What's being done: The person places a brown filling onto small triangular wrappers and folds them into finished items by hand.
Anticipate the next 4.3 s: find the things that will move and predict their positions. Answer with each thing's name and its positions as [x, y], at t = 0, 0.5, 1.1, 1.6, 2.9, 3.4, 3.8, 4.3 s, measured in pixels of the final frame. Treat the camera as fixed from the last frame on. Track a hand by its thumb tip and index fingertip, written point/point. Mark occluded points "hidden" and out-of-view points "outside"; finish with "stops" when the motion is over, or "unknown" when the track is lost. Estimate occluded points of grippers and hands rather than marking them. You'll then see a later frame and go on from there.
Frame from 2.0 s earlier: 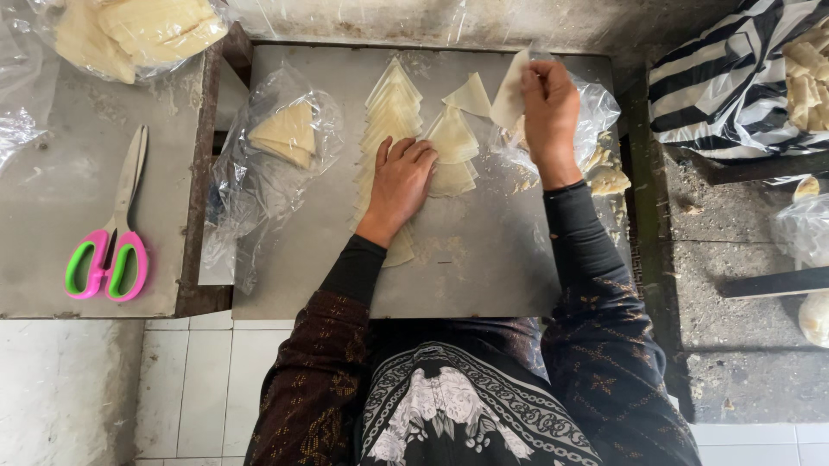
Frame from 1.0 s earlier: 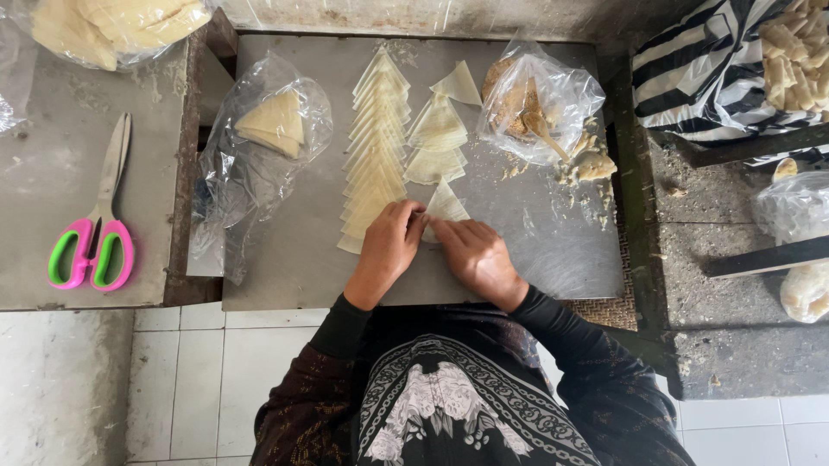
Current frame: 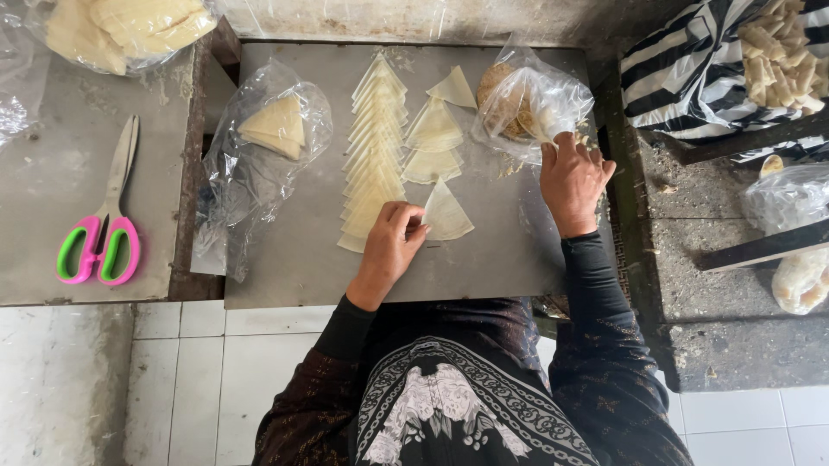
small cream-colored spoon: [538, 131] [540, 120] [549, 138] [469, 207] [554, 123] [529, 128] stops
right hand: [545, 147]/[557, 143] [549, 127]/[554, 131] [565, 147]/[565, 145] [503, 214]/[501, 212] [575, 139]/[574, 142] [543, 147]/[547, 131] [474, 231]/[477, 214] [465, 221]/[463, 211]

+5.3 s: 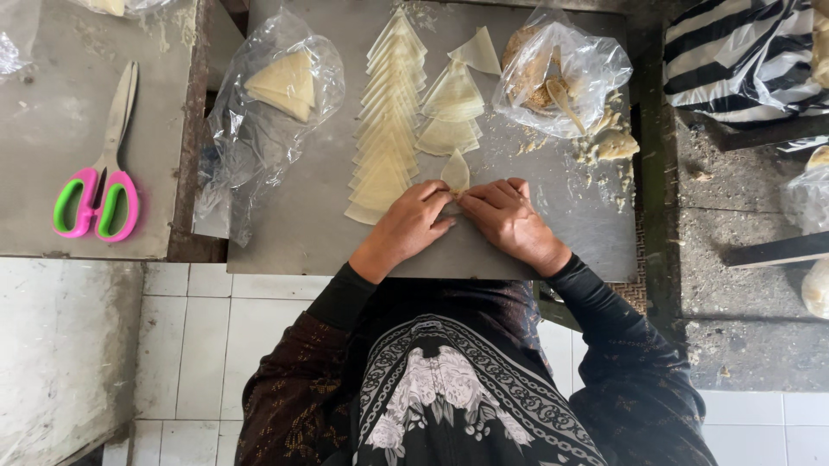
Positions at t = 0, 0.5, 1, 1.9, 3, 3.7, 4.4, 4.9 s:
left hand: [449, 219]/[450, 198] [452, 214]/[449, 197] [443, 190]/[447, 181] [445, 190]/[445, 188] [446, 185]/[443, 179] [446, 177]/[442, 173] stops
right hand: [472, 216]/[462, 197] [468, 205]/[462, 192] [464, 191]/[461, 179] [462, 200]/[460, 182] [460, 190]/[461, 177] [464, 184]/[463, 175] [468, 174]/[463, 165] [466, 174]/[464, 165]

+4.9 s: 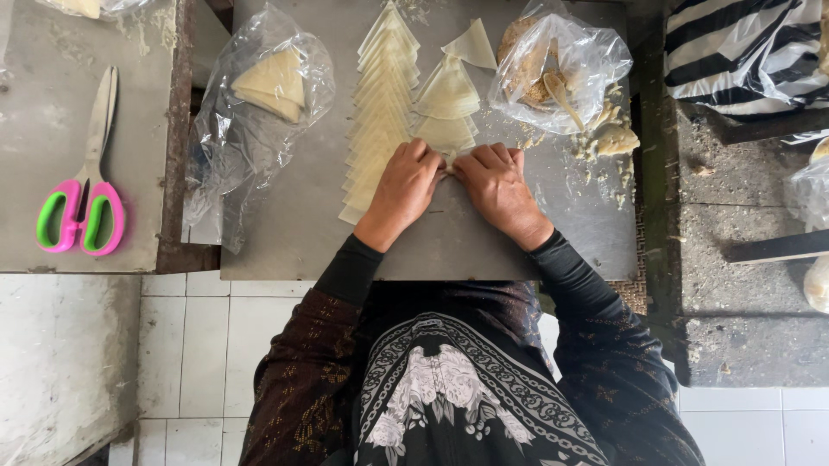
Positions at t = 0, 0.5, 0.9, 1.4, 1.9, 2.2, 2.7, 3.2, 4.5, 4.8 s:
pale triangular pastry wrapper: [449, 166] [449, 188] [449, 175] [453, 175] hidden hidden hidden hidden hidden hidden
pale triangular pastry wrapper: [471, 45] [471, 45] [471, 45] [471, 45] [471, 45] [471, 45] [468, 41] [494, 46] [452, 182] [460, 186]
left hand: [440, 174]/[438, 169] [430, 192]/[437, 181] [431, 182]/[438, 168] [425, 227]/[430, 207] [459, 258]/[459, 247] [464, 258]/[463, 249] [435, 149]/[434, 147] [427, 141]/[426, 137] [437, 152]/[436, 135] [455, 151]/[449, 134]
right hand: [460, 175]/[458, 166] [477, 209]/[462, 174] [479, 186]/[459, 149] [464, 181]/[461, 169] [781, 91]/[773, 88] [827, 34]/outside [486, 78]/[479, 62] [513, 28]/[508, 24] [477, 181]/[472, 170] [484, 193]/[488, 178]

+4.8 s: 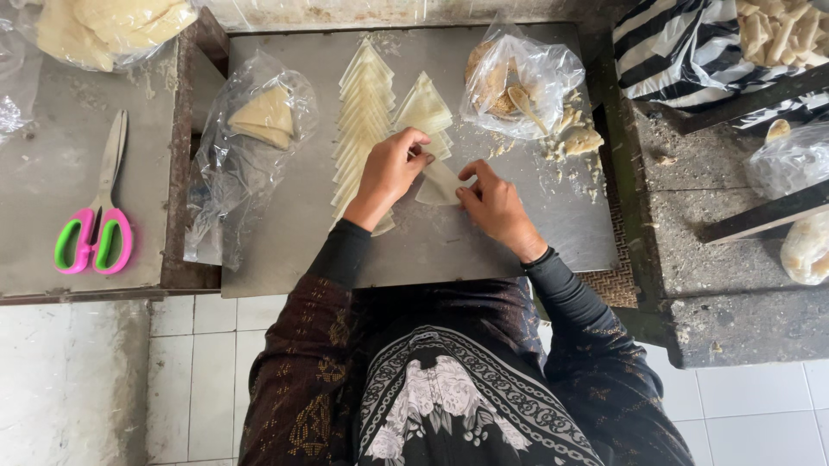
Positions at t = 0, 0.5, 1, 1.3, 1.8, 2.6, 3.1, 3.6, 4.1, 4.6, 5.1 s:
small cream-colored spoon: [527, 110] [527, 110] [527, 110] [527, 110] [524, 106] [532, 106] [503, 152] [460, 196] [456, 198] [473, 179] [523, 105]
left hand: [432, 156]/[425, 141] [424, 152]/[416, 137] [424, 202]/[420, 198] [427, 206]/[419, 199] [428, 203]/[421, 201] [424, 207]/[418, 202] [420, 204]/[414, 201] [417, 204]/[411, 198] [418, 203]/[413, 199] [418, 201]/[414, 195] [422, 206]/[422, 197]
right hand: [461, 191]/[464, 177] [466, 194]/[470, 182] [466, 196]/[468, 189] [469, 196]/[475, 187] [529, 120]/[539, 114] [540, 118]/[546, 114] [523, 170]/[522, 163] [482, 206]/[482, 199] [491, 213]/[476, 200] [508, 190]/[501, 192] [538, 119]/[537, 106]

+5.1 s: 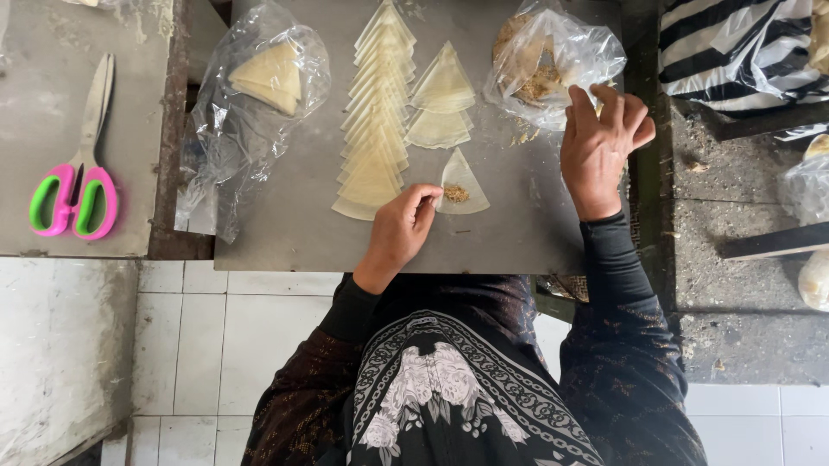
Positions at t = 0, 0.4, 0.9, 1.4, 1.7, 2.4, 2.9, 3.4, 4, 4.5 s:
pale triangular pastry wrapper: [461, 186] [462, 187] [460, 187] [458, 184] [455, 182] [453, 175] [455, 175] [455, 173] stops
left hand: [435, 200]/[436, 190] [440, 202]/[440, 191] [446, 205]/[443, 194] [446, 207]/[444, 194] [445, 207]/[445, 194] [445, 207]/[449, 192] [450, 207]/[450, 196] [448, 188]/[446, 182] [449, 193]/[445, 185] [445, 187]/[441, 181]
right hand: [573, 113]/[575, 99] [496, 209]/[491, 193] [487, 207]/[485, 194] [486, 207]/[481, 195] [476, 202]/[472, 191] [467, 209]/[462, 194] [465, 210]/[462, 192] [468, 190]/[462, 178] [460, 198]/[462, 186] [458, 197]/[456, 185]

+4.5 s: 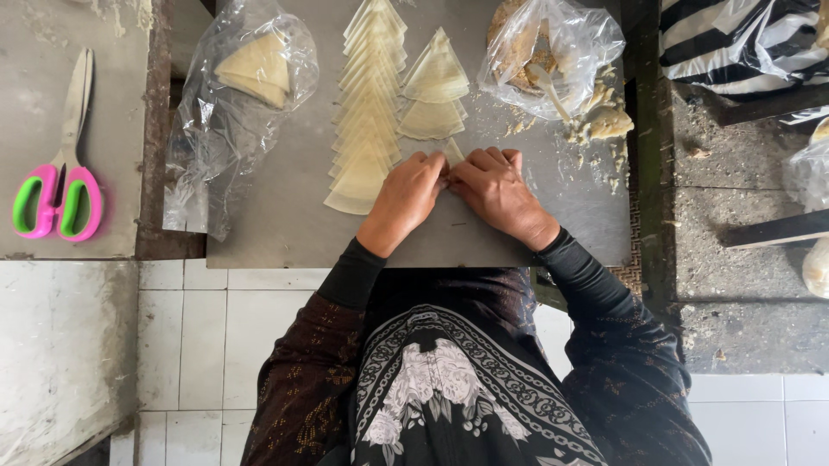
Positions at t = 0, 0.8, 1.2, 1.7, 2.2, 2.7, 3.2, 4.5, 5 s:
left hand: [442, 180]/[438, 174] [441, 172]/[438, 166] [439, 165]/[436, 161] [438, 157]/[435, 155] [443, 159]/[438, 155] [443, 159]/[439, 156] [436, 178]/[437, 167] [412, 135]/[406, 124] [409, 135]/[403, 126]
right hand: [455, 190]/[453, 178] [456, 176]/[454, 166] [456, 171]/[455, 164] [462, 165]/[455, 158] [465, 165]/[458, 154] [461, 161]/[459, 151] [473, 189]/[455, 158] [773, 22]/[762, 14] [731, 36]/[733, 8]

